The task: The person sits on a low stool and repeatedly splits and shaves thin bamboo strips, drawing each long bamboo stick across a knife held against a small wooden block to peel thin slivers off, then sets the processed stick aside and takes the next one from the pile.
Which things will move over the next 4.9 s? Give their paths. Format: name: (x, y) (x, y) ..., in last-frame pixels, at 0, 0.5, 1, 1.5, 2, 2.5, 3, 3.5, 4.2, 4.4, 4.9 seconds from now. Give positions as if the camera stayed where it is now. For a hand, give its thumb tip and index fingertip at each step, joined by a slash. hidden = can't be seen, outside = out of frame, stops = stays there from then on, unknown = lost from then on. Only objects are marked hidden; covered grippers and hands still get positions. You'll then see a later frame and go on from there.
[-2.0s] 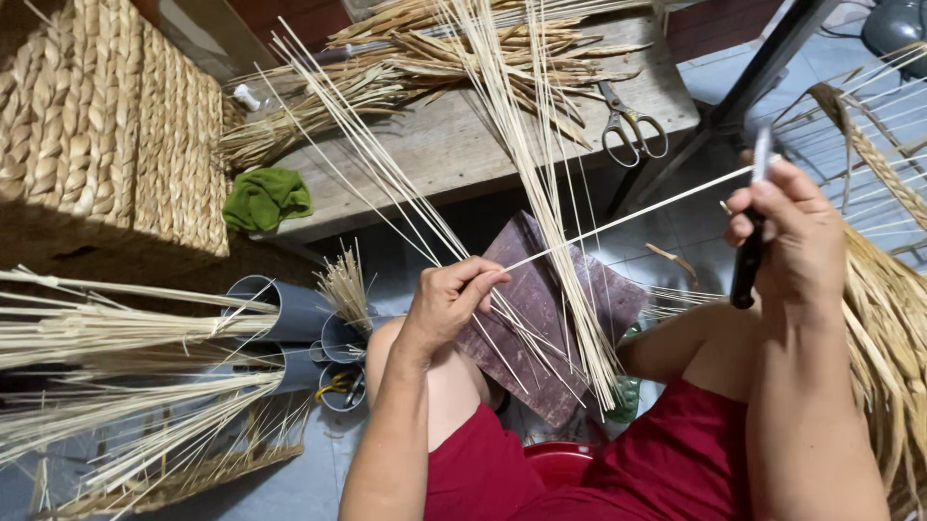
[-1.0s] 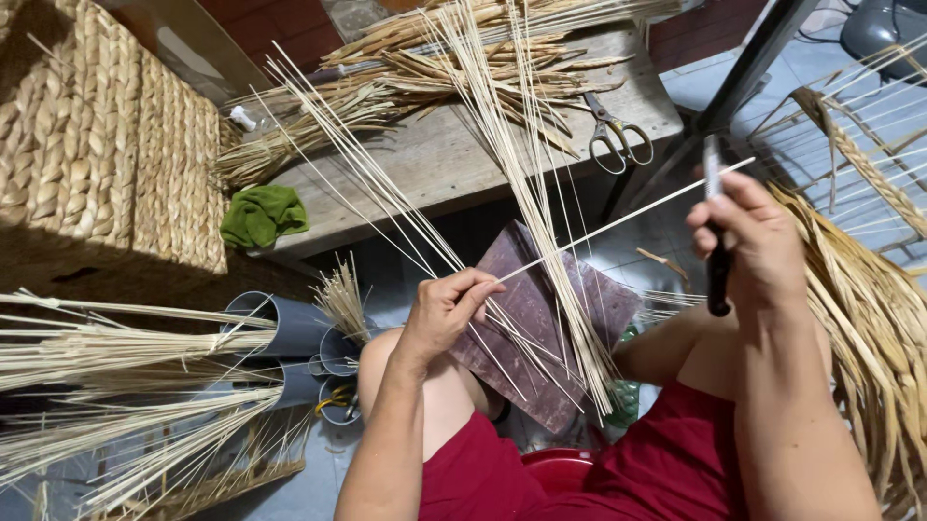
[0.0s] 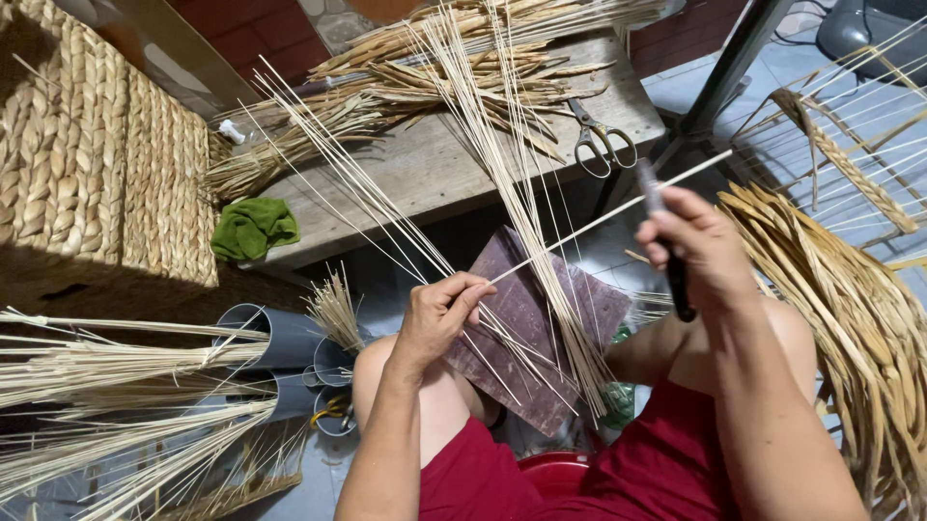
black-handled knife: (666, 242) (682, 256) (648, 252) (687, 246) (657, 245) (698, 229) (632, 299) (578, 311) (560, 283) (569, 279) (727, 222)
thin bamboo strip: (611, 214) (599, 191) (615, 216) (601, 199) (613, 218) (446, 240) (86, 287) (553, 217) (613, 215) (598, 203) (638, 202)
left hand: (483, 287)/(492, 286) (480, 279)/(490, 279) (486, 289)/(497, 292) (482, 279)/(491, 281) (485, 286)/(497, 288) (398, 249)/(405, 247) (121, 292)/(103, 271) (423, 244)/(421, 238) (506, 259)/(504, 241) (511, 268)/(516, 263) (430, 288)/(441, 290)
right hand: (659, 215)/(650, 193) (673, 224)/(661, 186) (642, 230)/(630, 206) (684, 222)/(675, 186) (650, 221)/(638, 202) (700, 197)/(686, 177) (620, 284)/(589, 274) (554, 302)/(525, 266) (555, 270)/(535, 246) (564, 261)/(546, 234) (732, 190)/(727, 165)

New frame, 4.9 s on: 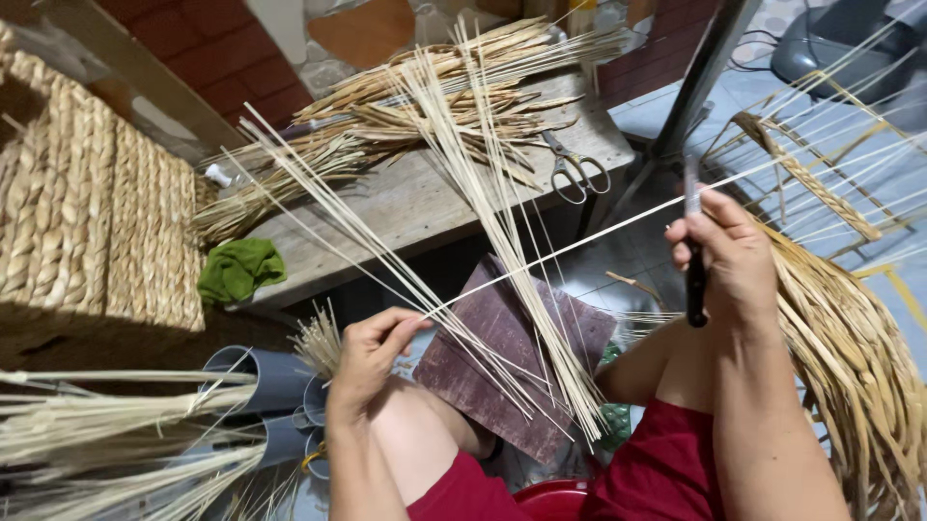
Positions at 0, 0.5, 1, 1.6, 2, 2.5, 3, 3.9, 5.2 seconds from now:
black-handled knife: (694, 243) (816, 223) (547, 325) (596, 294) (749, 236) (778, 253) (539, 328) (655, 296) (553, 329)
thin bamboo strip: (608, 229) (594, 214) (593, 235) (563, 269) (582, 256) (451, 266) (572, 253) (512, 252) (573, 260)
left hand: (415, 321)/(426, 322) (394, 321)/(403, 320) (469, 315)/(477, 309) (463, 334)/(468, 328) (423, 328)/(429, 324) (410, 316)/(415, 314) (469, 324)/(476, 317) (444, 322)/(448, 313) (479, 318)/(480, 311)
right hand: (695, 213)/(688, 189) (839, 191)/(850, 167) (546, 312)/(523, 280) (589, 272)/(575, 255) (760, 198)/(759, 179) (795, 207)/(799, 188) (521, 309)/(504, 290) (642, 259)/(627, 233) (549, 313)/(529, 289)

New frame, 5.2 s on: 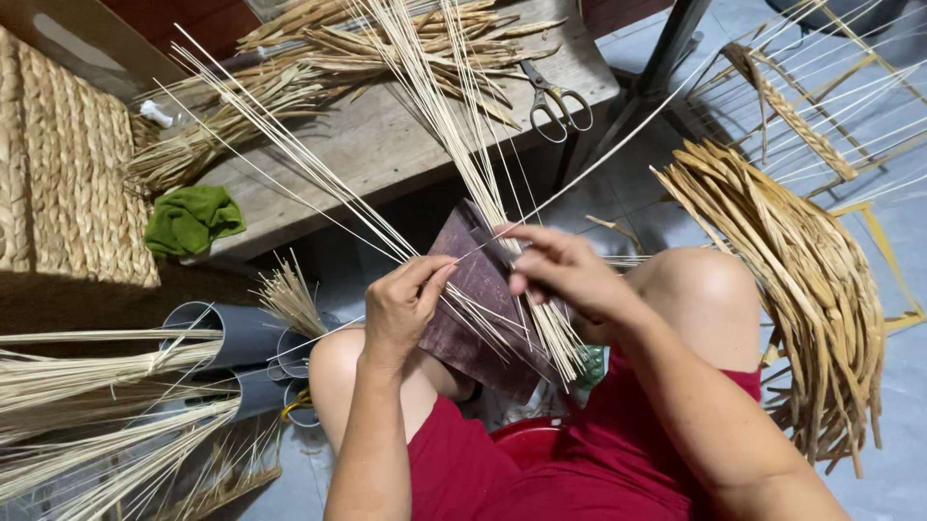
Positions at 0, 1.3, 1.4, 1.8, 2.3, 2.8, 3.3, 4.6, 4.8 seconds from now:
black-handled knife: (529, 275) (517, 294) (525, 269) (684, 194) (656, 195) (660, 196) (640, 196) (654, 197) (610, 225)
thin bamboo strip: (550, 200) (565, 204) (549, 196) (517, 166) (328, 211) (355, 209) hidden hidden hidden
thin bamboo strip: hidden hidden hidden hidden hidden hidden hidden (525, 167) (532, 187)
left hand: (449, 266)/(449, 258) (449, 276)/(455, 273) (445, 276)/(450, 274) (388, 263)/(399, 261) (336, 222)/(340, 212) (397, 223)/(381, 214) (518, 217)/(516, 215) (562, 197)/(554, 174) (537, 210)/(533, 183)
right hand: (524, 259)/(504, 233) (495, 268)/(476, 251) (514, 250)/(498, 231) (685, 155)/(685, 137) (662, 166)/(658, 154) (664, 167)/(655, 147) (644, 167)/(630, 151) (655, 167)/(634, 149) (606, 200)/(588, 170)

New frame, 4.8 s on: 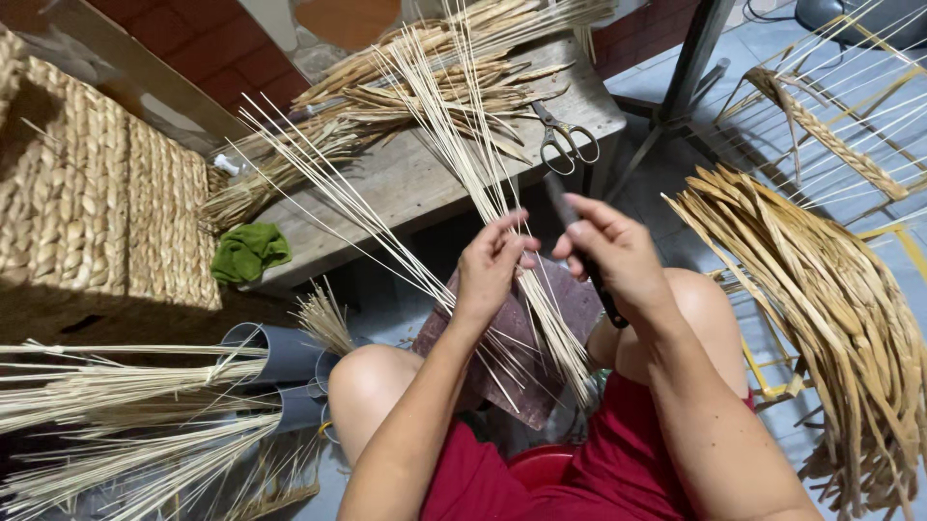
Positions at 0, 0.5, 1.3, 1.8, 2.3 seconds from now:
black-handled knife: (582, 249) (538, 281) (536, 276) (701, 219) (518, 302)
thin bamboo strip: (517, 217) (528, 217) (533, 224) (505, 211) (510, 251)
left hand: (521, 237)/(520, 214) (466, 320)/(479, 312) (447, 284)/(458, 278) (370, 297)/(381, 297) (438, 296)/(448, 295)
right hand: (575, 227)/(563, 201) (524, 261)/(510, 240) (526, 255)/(515, 232) (709, 183)/(712, 156) (507, 285)/(492, 258)

